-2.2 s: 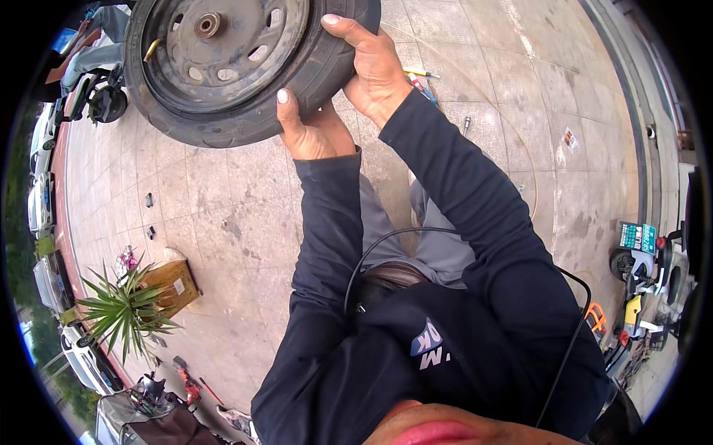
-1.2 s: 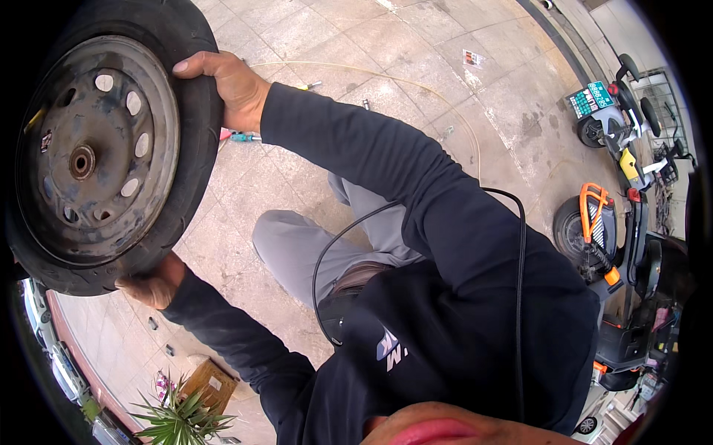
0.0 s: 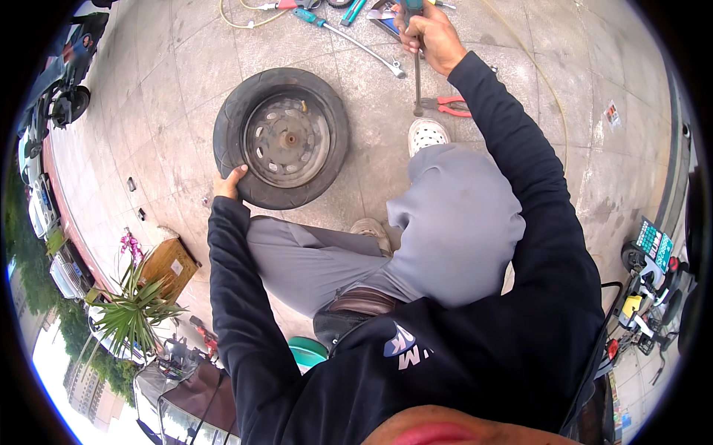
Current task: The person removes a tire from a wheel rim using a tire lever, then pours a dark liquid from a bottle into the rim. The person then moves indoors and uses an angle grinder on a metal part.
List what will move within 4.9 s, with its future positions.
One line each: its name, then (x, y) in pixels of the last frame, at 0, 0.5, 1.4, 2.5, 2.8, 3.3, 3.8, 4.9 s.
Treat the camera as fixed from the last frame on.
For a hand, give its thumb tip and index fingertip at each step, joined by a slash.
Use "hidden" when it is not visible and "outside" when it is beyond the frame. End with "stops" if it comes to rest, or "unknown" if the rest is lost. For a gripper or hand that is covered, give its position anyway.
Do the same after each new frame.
black rubber tire: (281, 138) (285, 140) (289, 138) (292, 132) (287, 128) (293, 132) (294, 117) (294, 116)
gray steel wheel rim: (286, 139) (293, 144) (294, 139) (294, 132) (289, 134) (298, 138) (304, 129) (305, 131)
teal-handled tire lever: (416, 47) (303, 31) (293, 51) (274, 151) stops
teal-handled tire lever: (348, 39) (348, 39) (348, 39) (348, 39) (348, 39) (340, 31) (233, 60) (251, 62)
left hand: (243, 168)/(240, 160) (252, 174)/(246, 168) (242, 157)/(244, 157) (243, 151)/(239, 158) (240, 147)/(233, 149) (250, 153)/(235, 160) (264, 134)/(234, 133) (269, 134)/(242, 133)
right hand: (404, 23)/(396, 15) outside (278, 26)/(281, 33) (470, 58)/(486, 50) (469, 51)/(486, 43) (360, 47)/(362, 40) unknown

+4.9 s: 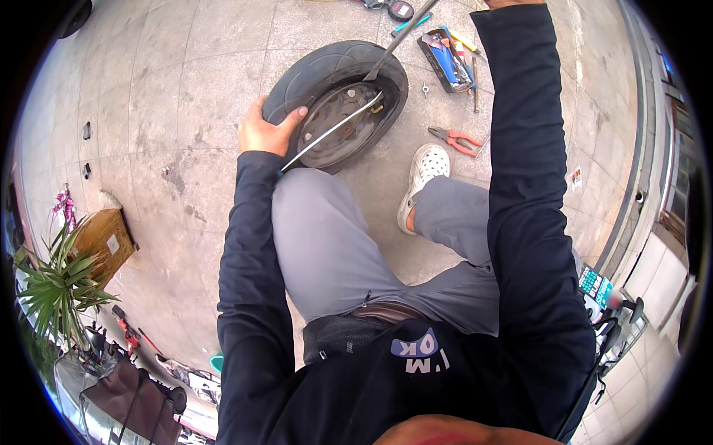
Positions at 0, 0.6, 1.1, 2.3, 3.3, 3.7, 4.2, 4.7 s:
black rubber tire: (334, 102) (325, 100) (336, 90) (349, 81) (366, 89) (391, 93) (414, 102) (404, 93)
gray steel wheel rim: (340, 122) (334, 117) (339, 104) (357, 94) (370, 115) (399, 116) (413, 124) (405, 114)
teal-handled tire lever: (326, 133) (326, 133) (326, 133) (294, 163) (344, 108) (506, 105) (507, 86) (475, 132)
teal-handled tire lever: (408, 28) (400, 30) (392, 141) (328, 131) (371, 151) stops
left hand: (305, 111)/(262, 101) (296, 105)/(251, 104) (302, 83)/(263, 85) (333, 98)/(279, 45) (342, 115)/(308, 76) (358, 115)/(338, 73) (381, 118)/(369, 76) (374, 103)/(358, 65)

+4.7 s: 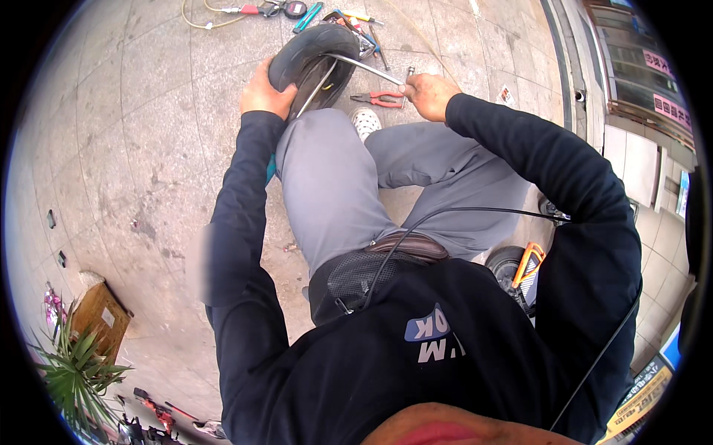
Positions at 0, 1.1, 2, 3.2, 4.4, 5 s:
black rubber tire: (314, 67) (262, 50) (231, 100) (234, 94) (212, 89) (205, 119)
gray steel wheel rim: (321, 83) hidden (237, 114) (238, 102) (222, 87) (214, 123)
teal-handled tire lever: (384, 76) (276, 113) (311, 33) (329, 68) (303, 65) (224, 59)
left hand: (293, 84)/(271, 59) (261, 83)/(227, 72) (211, 117)/(189, 99) (220, 94)/(197, 57) (198, 125)/(160, 115) (184, 123)/(155, 111)
right hand: (402, 90)/(407, 93) (267, 103)/(259, 109) (341, 23)/(342, 16) (365, 71)/(361, 64) (331, 77)/(332, 69) (242, 23)/(245, 20)

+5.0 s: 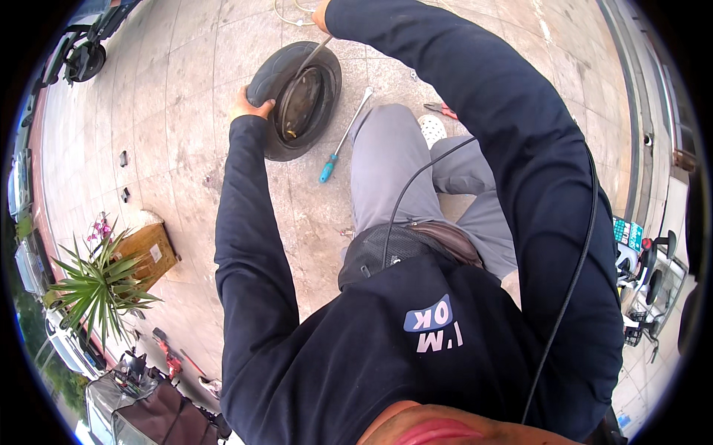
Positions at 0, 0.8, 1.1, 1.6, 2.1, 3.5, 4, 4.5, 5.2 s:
black rubber tire: (294, 99) (298, 90) (303, 86) (286, 115) (288, 111) (303, 118) (304, 104) (313, 120) (329, 127)
gray steel wheel rim: (301, 103) (302, 97) (305, 92) (294, 117) (295, 116) (309, 125) (314, 114) (308, 124) (299, 138)
teal-handled tire lever: (315, 51) (340, 89) (318, 120) (335, 78) (304, 74) (502, 77) (468, 50) (272, 28) (288, 84)
left hand: (275, 98)/(250, 83) (276, 81)/(249, 69) (291, 70)/(257, 60) (267, 112)/(238, 92) (269, 107)/(243, 86) (304, 108)/(260, 91) (298, 111)/(259, 97) (332, 150)/(294, 122) (354, 167)/(314, 148)
right hand: (331, 24)/(334, 22) (349, 104)/(353, 101) (314, 113)/(307, 121) (350, 72)/(353, 71) (313, 67)/(317, 63) (534, 101)/(508, 79) (496, 70)/(479, 48) outside (227, 36)/(234, 40)

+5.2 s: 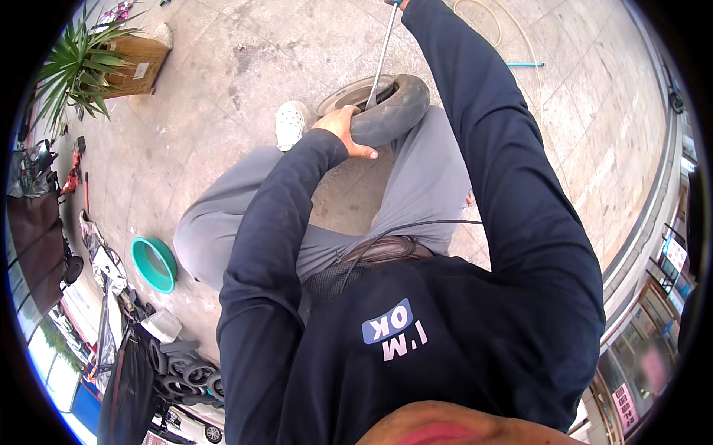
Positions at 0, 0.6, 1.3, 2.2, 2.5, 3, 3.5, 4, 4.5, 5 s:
black rubber tire: (384, 111) (390, 111) (393, 93) (391, 85) (379, 78) (363, 78) (372, 74) (397, 88) (408, 74) (393, 89)
gray steel wheel rim: (354, 96) (361, 87) (356, 67) (355, 57) (350, 47) (340, 42) (344, 46) (352, 56) (366, 49) (364, 53)
teal-handled tire lever: (385, 47) (368, 51) (393, 124) (403, 121) (378, 117) (363, 106) (396, 57) (407, 67) (416, 76) (391, 109)
left hand: (372, 159)/(355, 113) (381, 145)/(355, 93) (374, 122)/(350, 69) (375, 109)/(348, 57) (363, 73)/(337, 49) (324, 50)/(310, 34) (334, 59)/(319, 46) (356, 54)/(353, 46) (373, 49)/(363, 32) (359, 61)/(339, 38)
right hand: outside outside (386, 181)/(408, 162) (433, 174)/(428, 137) (398, 167)/(397, 132) (385, 150)/(388, 118) (446, 71)/(430, 65) (400, 42)/(399, 40) (433, 106)/(435, 98) (401, 151)/(406, 125)

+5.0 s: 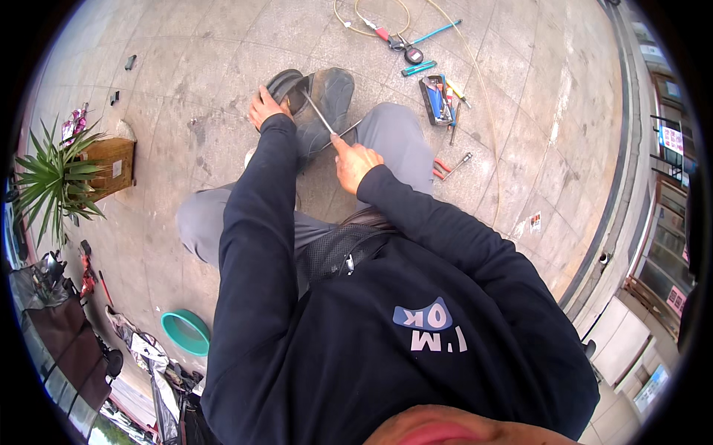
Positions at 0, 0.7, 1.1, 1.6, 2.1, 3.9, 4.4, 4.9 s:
black rubber tire: (324, 109) (335, 113) (318, 121) (326, 117) (320, 119) (233, 45) (99, 270) outside
gray steel wheel rim: (286, 90) (298, 92) (288, 88) (295, 92) (217, 77) (118, 202) (177, 255) (126, 229)
teal-handled tire lever: (328, 127) (338, 108) (322, 130) (412, 112) hidden (376, 129) stops
left hand: (285, 98)/(261, 86) (301, 101)/(284, 78) (284, 84)/(262, 68) (294, 95)/(265, 80) (176, 90)/(127, 74) (100, 247)/(100, 266) (154, 236)/(143, 257) (116, 273)/(118, 277)
right hand: (341, 161)/(338, 137) (353, 135)/(352, 129) (330, 164)/(331, 142) (416, 128)/(422, 109) (363, 90)/(389, 35) (301, 8)/outside (121, 269)/(79, 304) (157, 176)/(126, 137)

